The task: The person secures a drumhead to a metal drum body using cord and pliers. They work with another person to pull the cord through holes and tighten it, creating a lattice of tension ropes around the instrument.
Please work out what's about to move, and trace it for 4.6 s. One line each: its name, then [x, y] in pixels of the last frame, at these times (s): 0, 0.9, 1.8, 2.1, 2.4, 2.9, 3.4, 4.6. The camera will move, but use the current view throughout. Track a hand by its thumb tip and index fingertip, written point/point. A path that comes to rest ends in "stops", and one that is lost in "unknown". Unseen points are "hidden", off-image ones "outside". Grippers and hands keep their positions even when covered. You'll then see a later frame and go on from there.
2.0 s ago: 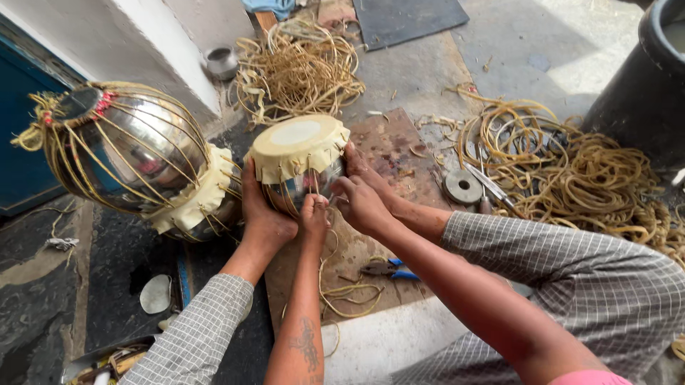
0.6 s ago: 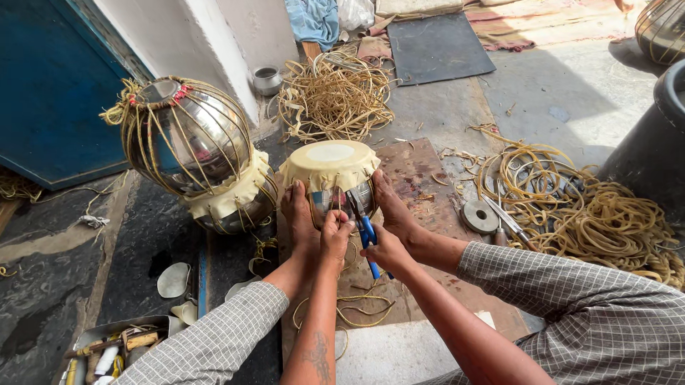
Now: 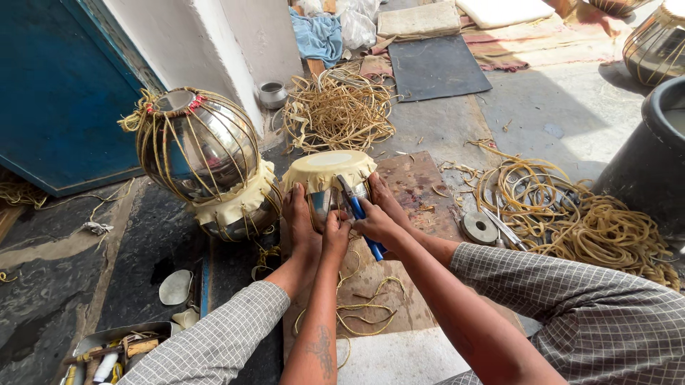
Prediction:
small metal drum with cream drumhead: [331, 187] [331, 187] [331, 187] [331, 187] [327, 186] [320, 194] [328, 193] [352, 196]
blue-handled pliers: [358, 211] [350, 201] [416, 313] stops
thin yellow lacing cord: [360, 304] [356, 292] [357, 296] [353, 286] [359, 287] [365, 297] [360, 302] [346, 291]
left hand: [329, 209]/[299, 183] [324, 201]/[290, 172] [334, 209]/[291, 178] [321, 198]/[289, 173] [305, 195]/[292, 178] [299, 194]/[275, 182] [345, 233]/[336, 235] [323, 254]/[326, 249]
right hand: [352, 225]/[354, 198] [353, 216]/[356, 213] [355, 250]/[356, 239] [376, 237]/[373, 253] [374, 288]/[383, 309] [358, 331]/[376, 346] [386, 318]/[377, 337] [350, 240]/[351, 234]

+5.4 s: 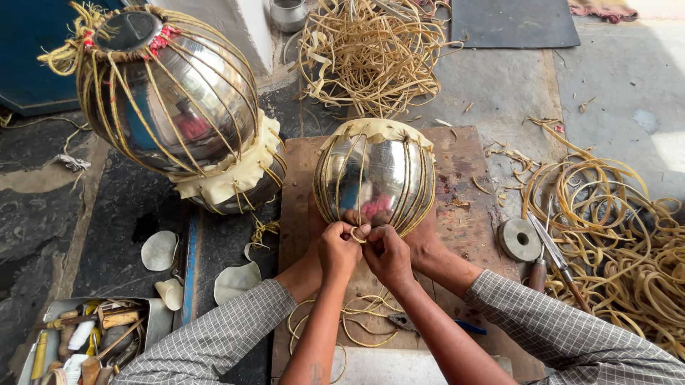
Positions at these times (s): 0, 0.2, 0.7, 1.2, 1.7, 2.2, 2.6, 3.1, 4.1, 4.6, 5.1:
thin yellow lacing cord: [356, 311] [360, 309] [356, 307] [360, 315] [359, 317] [359, 318] [334, 314] [356, 314] [353, 308] [364, 310] [362, 303]
left hand: [365, 227]/[353, 235] [363, 229]/[352, 233] [351, 262]/[347, 257] [356, 263]/[361, 261] [357, 272]/[358, 260] [352, 226]/[348, 227] [364, 248]/[361, 231] [362, 230]/[354, 236] [379, 195]/[365, 201] [405, 205]/[378, 164] [398, 241]/[396, 191]
right hand: [366, 242]/[376, 237] [365, 242]/[375, 238] [364, 241]/[374, 234] [367, 247]/[374, 240] [366, 251]/[357, 238] [365, 239]/[375, 230] [367, 239]/[379, 232] [368, 244]/[376, 235] [365, 251]/[375, 246] [390, 253]/[389, 243] [384, 297]/[385, 296]

